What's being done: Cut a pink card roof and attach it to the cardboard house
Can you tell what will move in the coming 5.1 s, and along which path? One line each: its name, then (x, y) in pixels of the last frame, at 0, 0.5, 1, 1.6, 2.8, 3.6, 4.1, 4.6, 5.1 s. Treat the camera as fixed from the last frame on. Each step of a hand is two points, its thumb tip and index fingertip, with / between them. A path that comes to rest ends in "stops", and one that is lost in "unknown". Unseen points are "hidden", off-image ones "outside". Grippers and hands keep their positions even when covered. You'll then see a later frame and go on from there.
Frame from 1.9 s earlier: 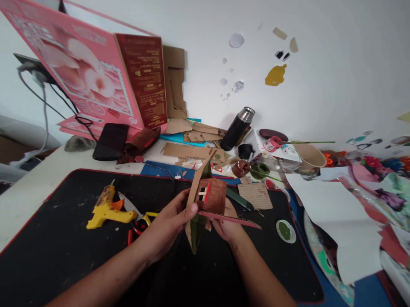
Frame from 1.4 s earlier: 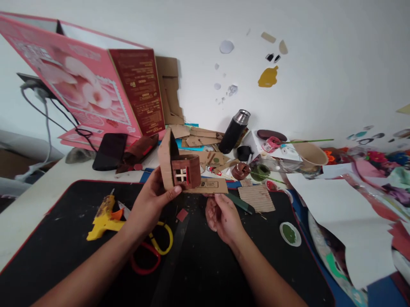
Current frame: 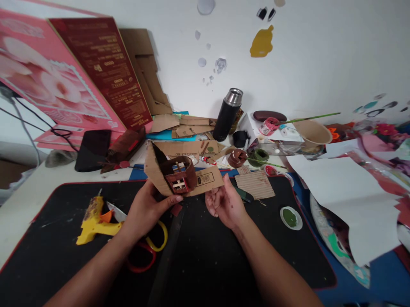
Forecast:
cardboard house model with pink card panel: (176, 177) (174, 172) (180, 177) (181, 178) (181, 179) (172, 172) (189, 185) (185, 173) (190, 177)
left hand: (183, 194)/(174, 180) (181, 187)/(172, 172) (188, 194)/(179, 179) (190, 198)/(181, 183) (190, 199)/(182, 183) (171, 180)/(177, 180) (183, 190)/(192, 188) (177, 185)/(184, 182) (182, 188)/(192, 188)
right hand: (225, 173)/(212, 194) (201, 188)/(193, 192) (196, 190)/(193, 200) (195, 191)/(195, 202) (194, 192)/(200, 206) (217, 178)/(210, 187) (206, 185)/(210, 189) (204, 186)/(206, 185) (197, 188)/(195, 187)

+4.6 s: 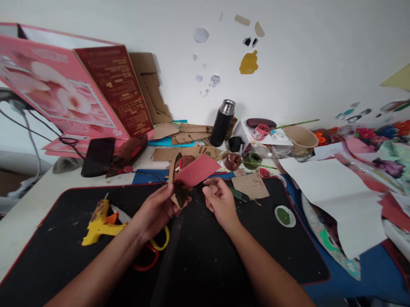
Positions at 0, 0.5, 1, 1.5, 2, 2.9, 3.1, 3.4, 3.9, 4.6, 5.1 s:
cardboard house model with pink card panel: (186, 175) (190, 178) (190, 176) (191, 177) (196, 178) (191, 178) (194, 179) stops
left hand: (178, 185)/(185, 183) (183, 187)/(192, 188) (186, 187)/(193, 188) (189, 192)/(195, 193) (181, 185)/(186, 186) (190, 175)/(192, 177) (193, 179)/(192, 173) (196, 183)/(193, 173) (195, 183)/(194, 174) (194, 184)/(193, 173) (191, 181)/(191, 174)
right hand: (203, 186)/(205, 186) (197, 188)/(195, 187) (196, 190)/(191, 192) (189, 196)/(188, 198) (191, 194)/(193, 202) (191, 196)/(192, 201) (191, 196)/(197, 204) (193, 193)/(191, 195) (192, 193)/(187, 187) (192, 195)/(187, 187) (189, 196)/(187, 197)

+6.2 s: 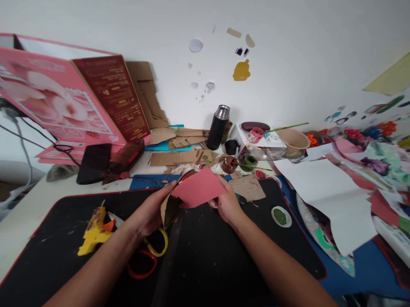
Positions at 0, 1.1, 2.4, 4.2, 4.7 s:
left hand: (181, 182)/(184, 194) (176, 182)/(176, 173) (172, 185)/(169, 177) (152, 170)/(169, 170) (174, 184)/(181, 183)
right hand: (207, 180)/(204, 181) (203, 187)/(204, 194) (195, 198)/(193, 202) (207, 183)/(210, 193) (200, 178)/(201, 185)

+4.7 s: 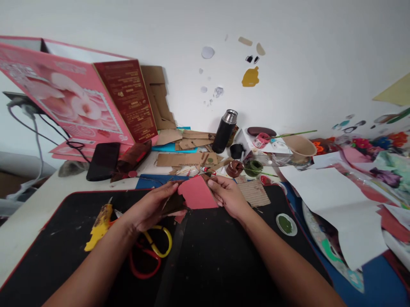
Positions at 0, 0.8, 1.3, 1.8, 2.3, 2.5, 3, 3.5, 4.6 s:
cardboard house model with pink card panel: (190, 194) (172, 167) (181, 173) (180, 171) (167, 164) (171, 167) (180, 173) (182, 174) (183, 175)
left hand: (181, 185)/(187, 185) (163, 172)/(169, 170) (171, 176)/(179, 177) (169, 177)/(177, 176) (155, 169)/(161, 166) (162, 171)/(168, 168) (177, 179)/(177, 175) stops
right hand: (208, 180)/(207, 188) (191, 179)/(190, 179) (190, 179)/(192, 183) (203, 175)/(205, 179) (186, 190)/(189, 197) (182, 198)/(180, 190) (183, 204)/(175, 185) (184, 206)/(175, 189) (181, 208)/(173, 188)

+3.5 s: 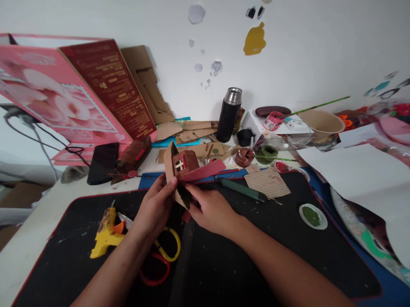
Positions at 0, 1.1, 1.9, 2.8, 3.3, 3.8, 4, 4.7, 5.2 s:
cardboard house model with pink card panel: (184, 169) (185, 170) (182, 166) (180, 167) (181, 168) (173, 163) (176, 163) (189, 172) (186, 173)
right hand: (190, 203)/(179, 185) (187, 206)/(176, 185) (189, 201)/(178, 189) (187, 203)/(178, 186) (187, 206)/(177, 186) (187, 193)/(179, 188) (189, 187)/(186, 186) (187, 184)/(190, 191) (190, 180)/(196, 192)

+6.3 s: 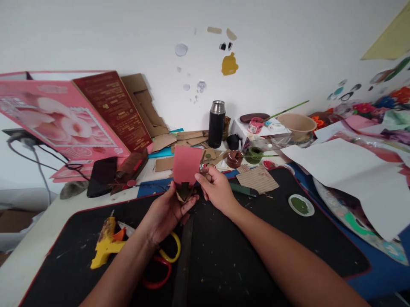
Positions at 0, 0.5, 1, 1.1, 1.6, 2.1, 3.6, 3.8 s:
cardboard house model with pink card panel: (186, 172) (187, 171) (187, 169) (185, 169) (156, 159) (111, 160) (161, 169) (141, 160)
yellow hot glue gun: (106, 244) (106, 244) (106, 244) (106, 244) (106, 244) (106, 244) (46, 252) (47, 257)
left hand: (177, 184)/(187, 181) (178, 181)/(186, 179) (176, 182)/(185, 178) (174, 181)/(184, 177) (149, 168)/(155, 166) (106, 166)/(115, 167) (160, 193)/(159, 167) (138, 187)/(144, 164)
right hand: (195, 174)/(199, 178) (196, 173)/(199, 178) (195, 173)/(198, 176) (196, 172)/(198, 174) (195, 173)/(196, 177) (155, 252)/(158, 236) (142, 193)/(148, 172) unknown

